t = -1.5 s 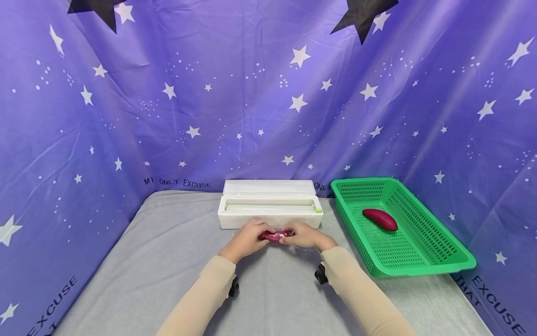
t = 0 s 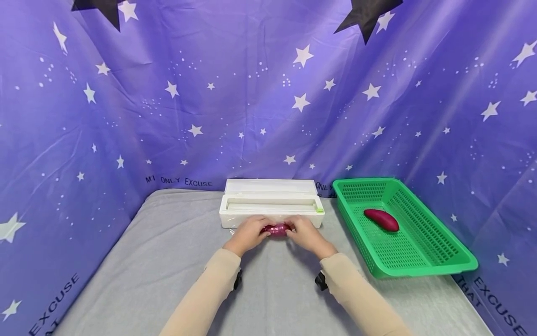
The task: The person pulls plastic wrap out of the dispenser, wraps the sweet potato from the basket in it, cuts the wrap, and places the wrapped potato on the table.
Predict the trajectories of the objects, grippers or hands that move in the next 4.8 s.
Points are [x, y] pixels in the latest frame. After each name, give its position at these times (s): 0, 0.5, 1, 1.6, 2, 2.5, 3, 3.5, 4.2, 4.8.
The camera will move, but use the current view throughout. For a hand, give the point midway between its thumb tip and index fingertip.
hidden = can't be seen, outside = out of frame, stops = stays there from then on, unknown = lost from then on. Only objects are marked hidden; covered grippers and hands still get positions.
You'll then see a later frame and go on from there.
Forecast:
left hand: [277, 229] [278, 231] [256, 209] [233, 204] stops
right hand: [288, 229] [287, 230] [287, 233] [287, 233] [287, 230] [300, 213] [315, 208] [319, 210] stops

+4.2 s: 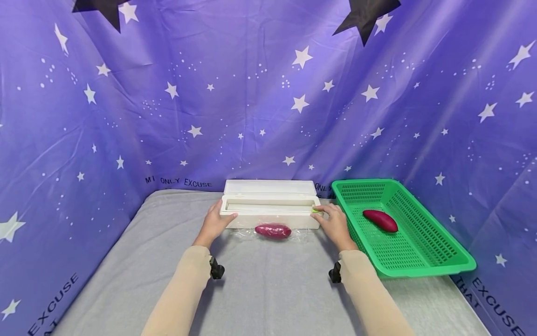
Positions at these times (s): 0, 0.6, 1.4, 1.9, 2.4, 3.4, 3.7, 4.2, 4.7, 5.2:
small green sliding cutter: [315, 211] [312, 211] [309, 211] [309, 211] [307, 211] [302, 211] [301, 211] stops
right hand: [317, 213] [315, 213] [315, 212] [312, 213] [311, 213] [308, 213] [307, 213] [303, 213] stops

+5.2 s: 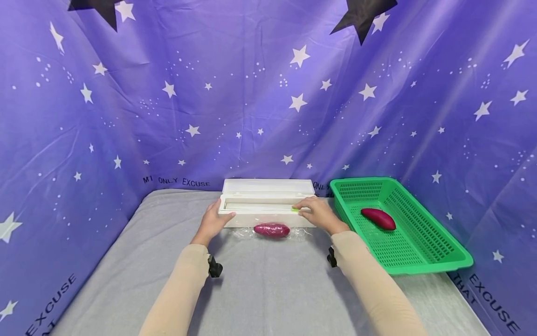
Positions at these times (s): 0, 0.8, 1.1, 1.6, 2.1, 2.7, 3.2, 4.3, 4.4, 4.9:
small green sliding cutter: [295, 209] [290, 209] [289, 209] [287, 209] [281, 209] [273, 210] [263, 210] [252, 210] [251, 210] [245, 209]
right hand: [300, 212] [294, 211] [293, 210] [292, 210] [285, 210] [276, 210] [266, 210] [256, 210] [254, 210] [248, 210]

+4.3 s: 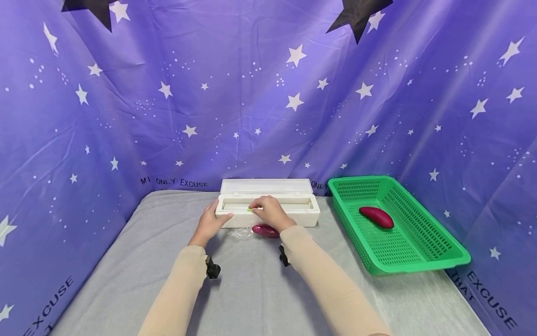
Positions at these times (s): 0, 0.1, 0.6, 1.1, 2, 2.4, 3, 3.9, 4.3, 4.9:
small green sliding cutter: [250, 210] [249, 210] [243, 209] [238, 210] [226, 210] [223, 210] stops
left hand: [227, 207] [227, 207] [227, 207] [227, 206] [226, 206] [226, 206] [225, 206] [225, 206] [225, 204] [246, 213]
right hand: [254, 210] [252, 210] [246, 210] [241, 210] [230, 210] [228, 210] [225, 209] [239, 208] [248, 212] [265, 218]

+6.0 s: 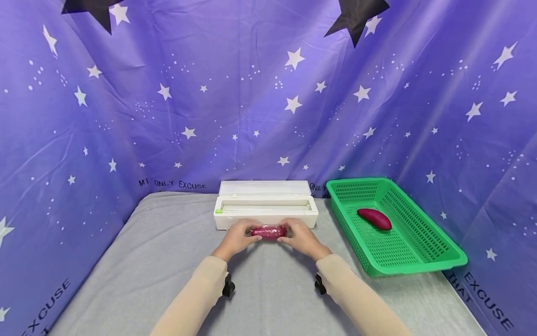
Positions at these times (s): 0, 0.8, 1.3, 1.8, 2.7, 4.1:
purple sweet potato in plastic wrap: [268, 232] [268, 239] [268, 241] [270, 247] [271, 256] [273, 259]
left hand: [265, 234] [264, 238] [263, 241] [265, 249] [263, 257] [271, 262]
right hand: [282, 235] [283, 241] [282, 243] [284, 250] [286, 257] [288, 252]

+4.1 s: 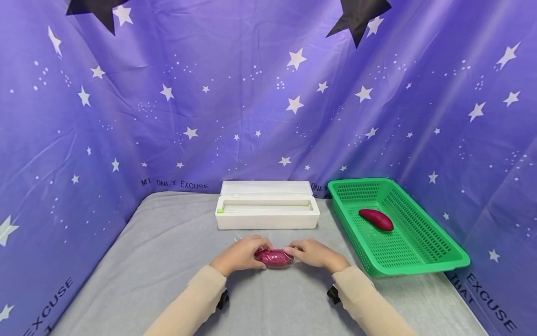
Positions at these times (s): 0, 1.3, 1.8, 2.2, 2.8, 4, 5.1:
purple sweet potato in plastic wrap: [274, 258] [274, 253] [272, 250] [273, 248] [275, 246] [277, 251] [279, 251]
left hand: [273, 262] [272, 256] [269, 248] [268, 244] [275, 248] [273, 254] [281, 271]
right hand: [289, 252] [283, 256] [282, 247] [281, 244] [282, 242] [281, 249] [285, 251]

